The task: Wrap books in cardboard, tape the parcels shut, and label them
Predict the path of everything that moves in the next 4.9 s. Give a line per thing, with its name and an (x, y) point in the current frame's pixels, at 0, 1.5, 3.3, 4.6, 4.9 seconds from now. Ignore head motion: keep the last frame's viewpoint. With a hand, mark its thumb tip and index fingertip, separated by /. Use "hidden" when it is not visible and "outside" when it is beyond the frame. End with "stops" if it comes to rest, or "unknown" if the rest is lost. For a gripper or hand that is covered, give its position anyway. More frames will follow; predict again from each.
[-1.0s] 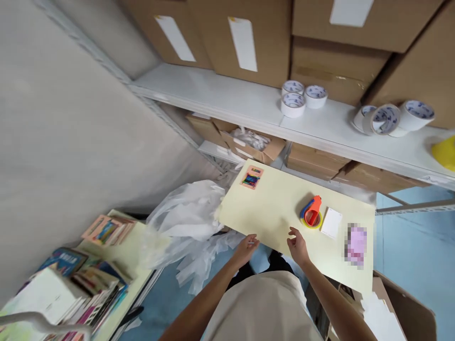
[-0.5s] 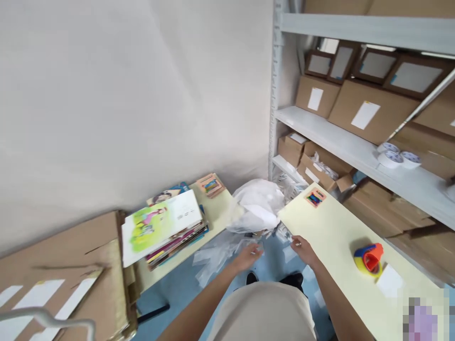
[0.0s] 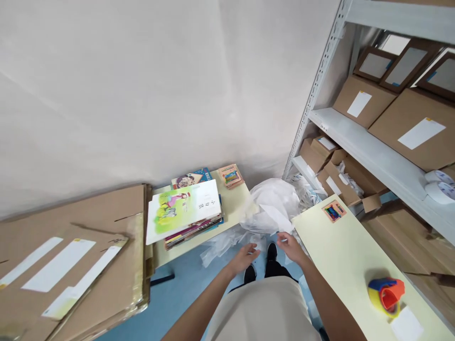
white foam wrapping sheet: hidden (299, 198) (336, 240) (343, 236) (343, 236)
left hand: (261, 250)/(259, 247) (287, 197)/(286, 199) (303, 229)/(295, 221) (325, 209)/(324, 209) (333, 213)/(331, 214)
right hand: (276, 241)/(275, 236) (315, 219)/(312, 219) (329, 265)/(339, 253) (334, 215)/(332, 214) (341, 223)/(340, 224)

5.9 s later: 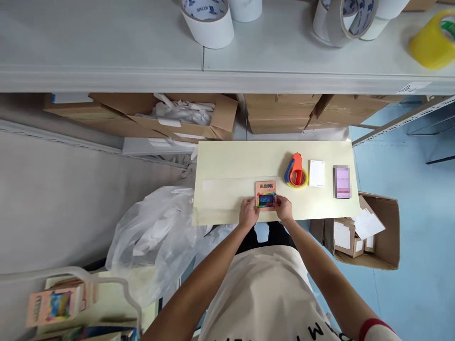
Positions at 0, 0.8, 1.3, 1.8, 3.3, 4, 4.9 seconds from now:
small pink book: (265, 195) (267, 196) (268, 195) (256, 193) (248, 195) (247, 192) (232, 192)
white foam wrapping sheet: (231, 195) (230, 195) (226, 203) (235, 197) (239, 197) (240, 193) (229, 192)
left hand: (257, 208)/(257, 196) (262, 210)/(263, 199) (270, 207)/(274, 200) unknown
right hand: (275, 204)/(273, 198) (271, 202)/(275, 202) (268, 208)/(272, 205) (249, 207)/(251, 200) (243, 214)/(244, 202) (248, 208)/(251, 198) (242, 211)/(243, 197)

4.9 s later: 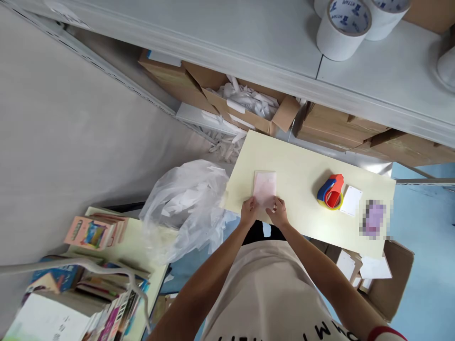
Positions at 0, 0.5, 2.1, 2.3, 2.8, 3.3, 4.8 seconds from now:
small pink book: (264, 189) (256, 156) (257, 151) stops
white foam wrapping sheet: (264, 189) (256, 156) (257, 151) stops
left hand: (258, 201)/(257, 201) (246, 170)/(245, 164) (206, 305)/(209, 288) outside outside outside outside
right hand: (267, 209)/(271, 196) (256, 178)/(260, 167) (212, 280)/(217, 265) (180, 339)/(188, 315) outside outside outside

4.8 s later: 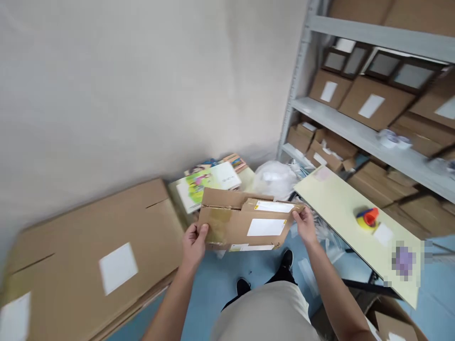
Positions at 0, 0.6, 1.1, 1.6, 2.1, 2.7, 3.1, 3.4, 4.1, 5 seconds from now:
small cardboard box with white labels: (249, 222) (343, 198) (348, 179) (347, 179) (345, 181) (344, 183) (342, 185) (343, 182) (341, 191) (339, 192)
left hand: (207, 223)/(203, 232) (321, 178)/(313, 176) (334, 165)/(328, 170) (345, 169)/(337, 171) (331, 183)/(331, 172) (330, 183)/(326, 167) (330, 184)/(331, 173) (336, 180)/(335, 169) (332, 189)/(331, 181) (334, 201)/(335, 188)
right hand: (293, 210)/(294, 206) (373, 213)/(369, 213) (368, 197)/(369, 197) (352, 198)/(361, 194) (353, 195)/(350, 197) (351, 192)/(365, 187) (350, 198)/(355, 192) (354, 191)/(359, 188) (347, 204)/(352, 201) (360, 211)/(369, 210)

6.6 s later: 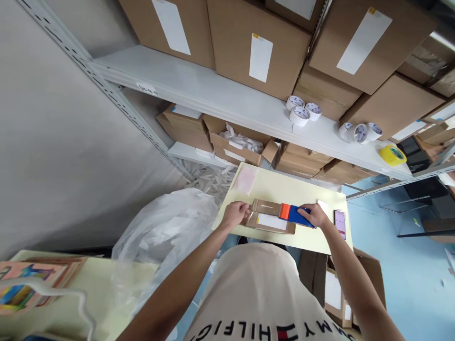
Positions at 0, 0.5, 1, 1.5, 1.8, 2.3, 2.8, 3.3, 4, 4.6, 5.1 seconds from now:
small cardboard box with white labels: (269, 217) (267, 217) (272, 215) (276, 212) (276, 208) (277, 208) (277, 209) (273, 209) (278, 209) (270, 211) (275, 208)
orange and blue tape dispenser: (297, 215) (296, 218) (295, 215) (311, 214) (312, 214) (321, 207) (316, 207) (319, 205) (312, 212) stops
left hand: (250, 204)/(252, 212) (247, 210)/(246, 203) unknown
right hand: (296, 209)/(295, 212) (297, 211)/(296, 214) (297, 211)/(296, 214) (307, 212)/(305, 216) (308, 212)/(305, 216) (315, 208)/(311, 210) (311, 208)/(308, 211) (291, 210)/(292, 211) (303, 220)/(305, 209) (279, 224)/(282, 210) (298, 215)/(297, 210)

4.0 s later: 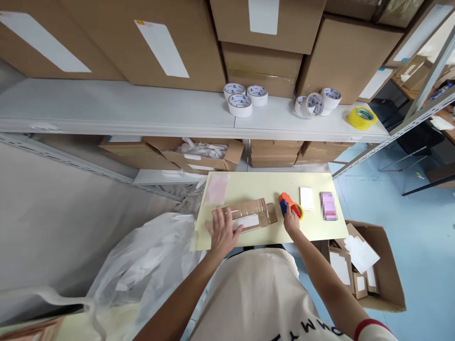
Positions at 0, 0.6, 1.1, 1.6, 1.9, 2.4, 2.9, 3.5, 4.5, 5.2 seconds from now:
small pink book: (218, 189) (218, 189) (218, 189) (218, 189) (218, 189) (218, 189) (218, 189) (218, 189) (217, 188) (197, 188)
white foam wrapping sheet: (218, 189) (218, 189) (218, 189) (218, 189) (218, 189) (218, 189) (218, 189) (218, 189) (217, 188) (197, 188)
small cardboard box with white labels: (246, 216) (244, 217) (244, 215) (249, 216) (249, 215) (249, 216) (248, 218) (254, 215) (257, 214) (252, 214)
orange and blue tape dispenser: (289, 206) (277, 212) stops
left hand: (240, 223)/(229, 207) (226, 219)/(225, 214) (209, 219)/(221, 213) (227, 226)/(226, 215) (225, 236)/(227, 223) (219, 210)/(218, 206) (232, 222)/(223, 220) (242, 235)/(230, 208) (219, 197)/(208, 193) (187, 199)/(188, 191)
right hand: (287, 214)/(288, 202) (256, 228)/(259, 212) (270, 215)/(272, 208) (270, 223)/(277, 209) (267, 236)/(273, 220) unknown

